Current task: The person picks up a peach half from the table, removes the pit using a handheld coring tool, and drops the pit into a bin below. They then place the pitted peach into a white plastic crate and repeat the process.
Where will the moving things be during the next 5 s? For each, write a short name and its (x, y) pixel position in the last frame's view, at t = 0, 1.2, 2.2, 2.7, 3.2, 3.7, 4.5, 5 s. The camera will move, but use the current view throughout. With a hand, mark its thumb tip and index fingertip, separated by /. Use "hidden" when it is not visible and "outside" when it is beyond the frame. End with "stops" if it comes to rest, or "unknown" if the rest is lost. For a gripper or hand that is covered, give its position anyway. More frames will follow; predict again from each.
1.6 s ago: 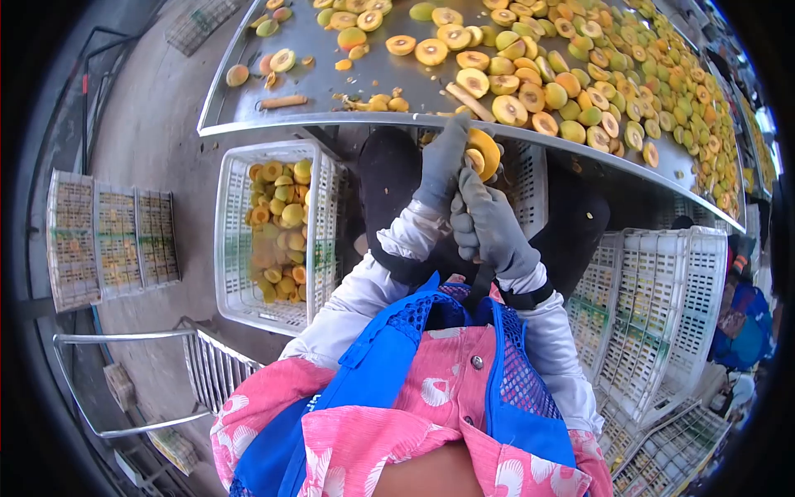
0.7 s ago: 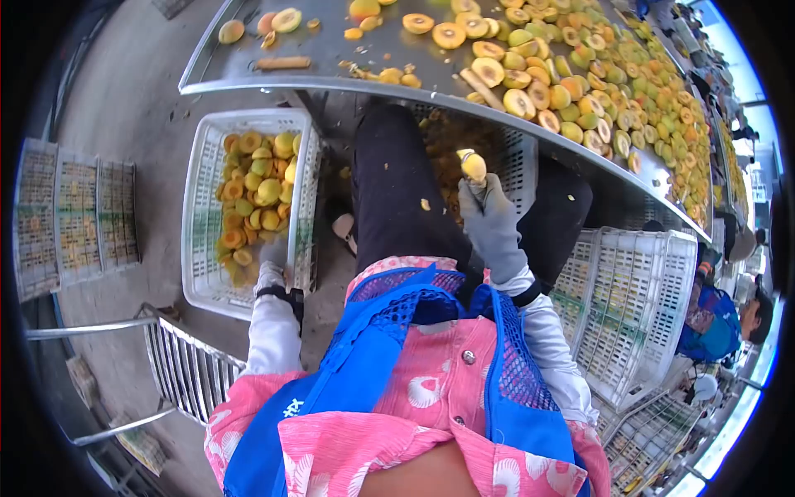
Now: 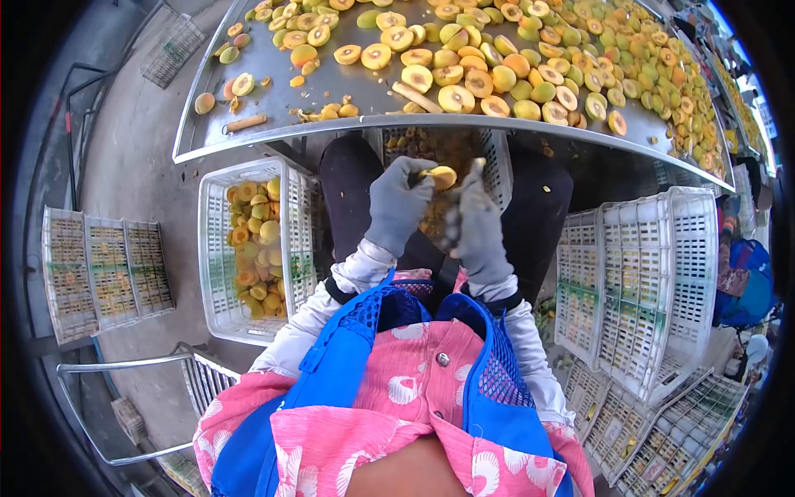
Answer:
wooden-handled coring tool: (477, 170) (403, 90) (538, 59) (575, 89) (578, 90) (577, 91) (580, 90) (568, 64)
pale-handled knife: (416, 97) (407, 95) (542, 67) hidden hidden hidden hidden (563, 63)
left hand: (429, 179)/(429, 170) (272, 64)/(274, 67) (389, 7)/outside outside (534, 56)/(542, 45) (518, 14)/(522, 5) (541, 51)/(550, 43) (463, 58)/(467, 49)
right hand: (472, 184)/(459, 194) (404, 103)/(418, 89) (524, 67)/(532, 65) (569, 91)/(574, 90) (573, 88)/(578, 92) (572, 89)/(577, 92) (572, 90)/(577, 94) (563, 69)/(570, 65)

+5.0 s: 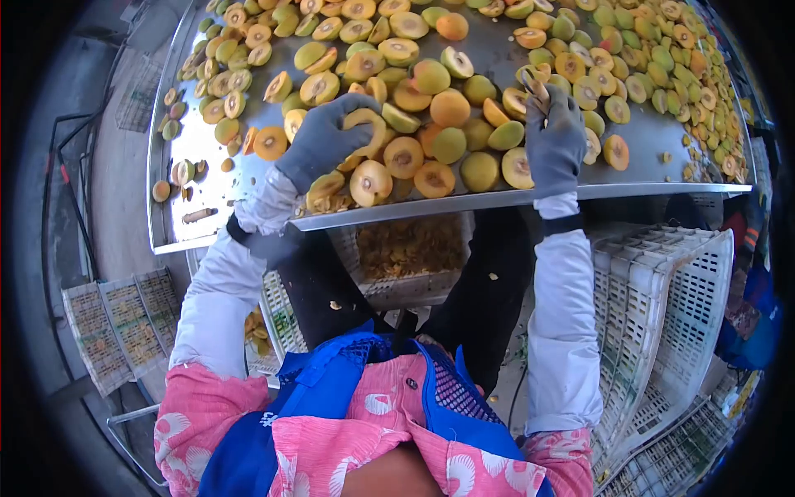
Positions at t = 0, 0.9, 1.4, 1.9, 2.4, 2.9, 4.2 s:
wooden-handled coring tool: (538, 92) (519, 126) (413, 281) (363, 311) (366, 316) (368, 345) (365, 348)
yellow peach half: (370, 183) (370, 183) (378, 217) (380, 246) (382, 264) (378, 299) (399, 281)
left hand: (371, 129)/(377, 109) (267, 183)/(252, 165) (368, 256)/(365, 226) (364, 279)/(342, 257) (321, 290)/(361, 268) (303, 358)/(353, 326) (382, 302)/(409, 308)
right hand: (530, 102)/(542, 92) (501, 117)/(521, 112) (391, 289)/(392, 280) (358, 323)/(362, 323) (360, 331)/(363, 330) (355, 360)/(348, 346) (379, 343)/(361, 369)

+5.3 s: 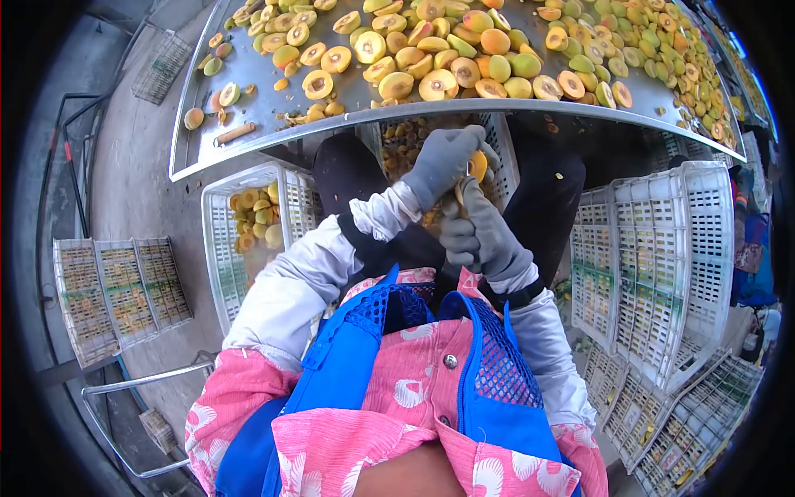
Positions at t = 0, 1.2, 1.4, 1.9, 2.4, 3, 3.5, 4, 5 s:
wooden-handled coring tool: (462, 188) (452, 184) (481, 186) (453, 153) (442, 130) (436, 126) (442, 146) (452, 161) (425, 120)
yellow peach half: (476, 165) (450, 154) (432, 141) hidden hidden hidden hidden hidden hidden
yellow peach half: (396, 86) (396, 86) (396, 86) (396, 86) (391, 70) (424, 105) (450, 125) (355, 153) hidden
yellow-orange peach half: hidden hidden hidden hidden hidden (371, 68) (371, 68) (371, 68) (415, 105)
left hand: (481, 130)/(492, 159) (436, 117)/(475, 139) (435, 128)/(446, 118) (299, 147)/(302, 141) (392, 63)/(386, 54) (398, 78)/(435, 78) (437, 94)/(449, 105) (335, 133)/(352, 132) (411, 94)/(421, 87)
right hand: (474, 176)/(456, 210) (448, 191)/(444, 202) (464, 195)/(456, 186) (439, 160)/(439, 170) (431, 140)/(432, 152) (421, 140)/(425, 149) (441, 143)/(429, 192) (468, 154)/(451, 193) (415, 133)/(419, 150)

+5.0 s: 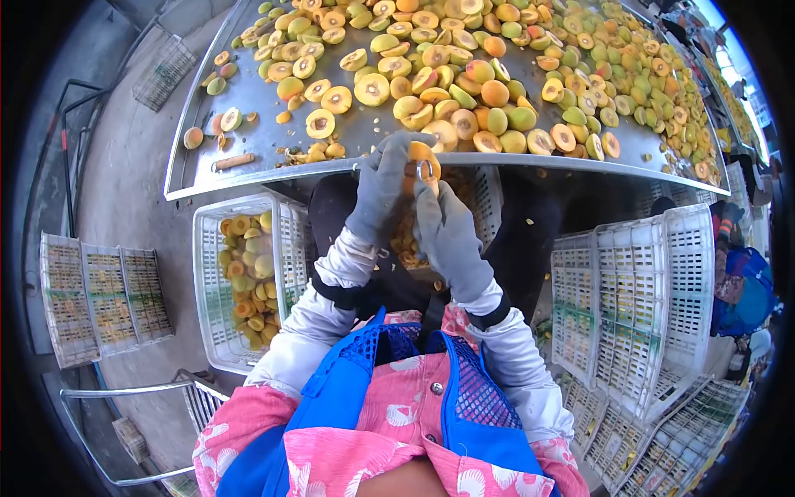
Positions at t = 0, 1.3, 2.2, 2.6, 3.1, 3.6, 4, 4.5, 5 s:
wooden-handled coring tool: (427, 178) (448, 225) (448, 172) (454, 171) (436, 199) (447, 215) (453, 220) (452, 224) (462, 222)
yellow-orange peach half: (421, 165) (462, 202) hidden hidden hidden hidden hidden hidden hidden
orange peach half: hidden (411, 110) (411, 110) (403, 118) (433, 179) (448, 199) (450, 203) (452, 207) (463, 197)
left hand: (418, 154)/(428, 147) (456, 165)/(478, 178) (374, 133)/(370, 113) (414, 124)/(398, 112) (413, 154)/(442, 165) (425, 176)/(454, 176) (424, 177)/(458, 177) (436, 178)/(458, 186) (443, 164)/(466, 176)
right hand: (417, 191)/(419, 205) (455, 216)/(435, 256) (456, 169)/(438, 193) (460, 173)/(438, 203) (427, 207)/(416, 231) (431, 226)/(426, 222) (440, 228)/(429, 229) (439, 229)/(425, 259) (460, 215)/(441, 239)

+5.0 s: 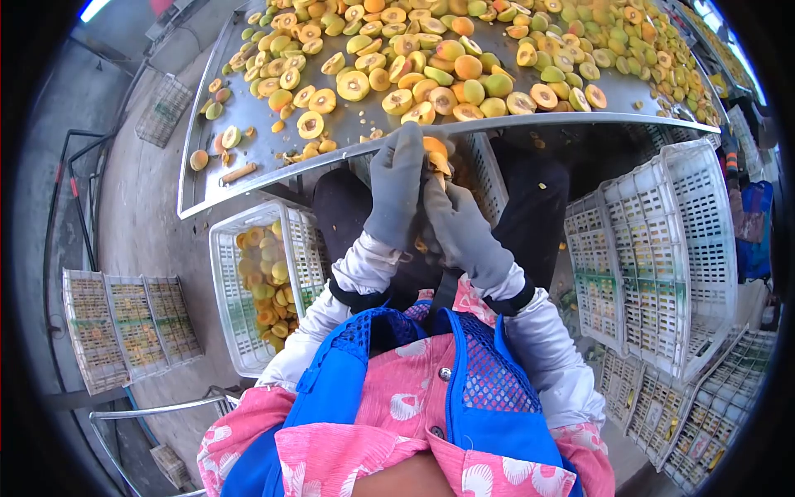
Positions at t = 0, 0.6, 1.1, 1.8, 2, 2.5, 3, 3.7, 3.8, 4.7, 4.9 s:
wooden-handled coring tool: (439, 178) (435, 186) (431, 182) (429, 183) (422, 194) (461, 180) (417, 138) (420, 167) (420, 165) (418, 174) (416, 178)
orange peach half: (434, 153) (411, 167) (423, 160) (440, 168) (399, 176) hidden hidden hidden hidden hidden hidden
yellow peach half: (397, 102) (397, 102) (397, 102) (397, 102) (397, 102) (397, 102) (398, 119) (411, 148) (414, 146) (406, 148) (408, 151)
left hand: (408, 126)/(435, 135) (383, 139)/(420, 141) (392, 135)/(428, 137) (425, 129)/(451, 156) (375, 147)/(409, 157) (382, 102)/(366, 100) (390, 102)/(395, 98) (364, 113)/(406, 118) (392, 111)/(422, 133) (412, 128)/(416, 125) (419, 136)/(416, 141)
right hand: (433, 170)/(423, 198) (426, 199)/(425, 216) (424, 195)/(427, 189) (432, 177)/(425, 221) (437, 185)/(423, 224) (467, 176)/(451, 199) (409, 154)/(418, 163) (410, 182)/(425, 183) (414, 179)/(421, 175) (403, 174)/(402, 207) (409, 178)/(407, 216)

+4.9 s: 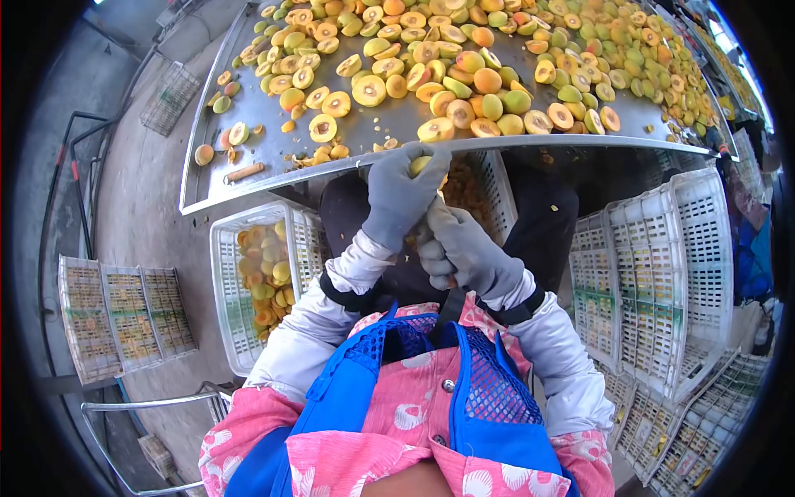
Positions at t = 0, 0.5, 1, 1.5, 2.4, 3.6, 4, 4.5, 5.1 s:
wooden-handled coring tool: (437, 199) (437, 196) (441, 213) (436, 210) (467, 157) (434, 201) (432, 200) (394, 227) (502, 180)
yellow peach half: (427, 168) (449, 185) (454, 194) (299, 225) hidden hidden hidden hidden hidden
pale yellow peach half: (436, 130) (436, 130) (436, 130) (436, 130) (447, 124) (441, 172) (447, 187) hidden hidden
yellow-orange peach half: hidden hidden hidden hidden hidden (458, 114) (458, 114) (458, 114) (447, 94)
left hand: (442, 155)/(437, 158) (448, 156)/(465, 170) (452, 164)/(466, 181) (282, 210)/(283, 210) (445, 124)/(434, 110) (438, 145)/(446, 145) (445, 160)/(468, 170) (362, 190)/(347, 169) (465, 117)/(451, 104)
right hand: (430, 198)/(425, 236) (443, 196)/(435, 236) (452, 204)/(441, 245) (430, 215)/(426, 246) (457, 162)/(456, 178) (429, 192)/(430, 233) (431, 200)/(434, 241) (402, 218)/(398, 264) (500, 180)/(486, 205)

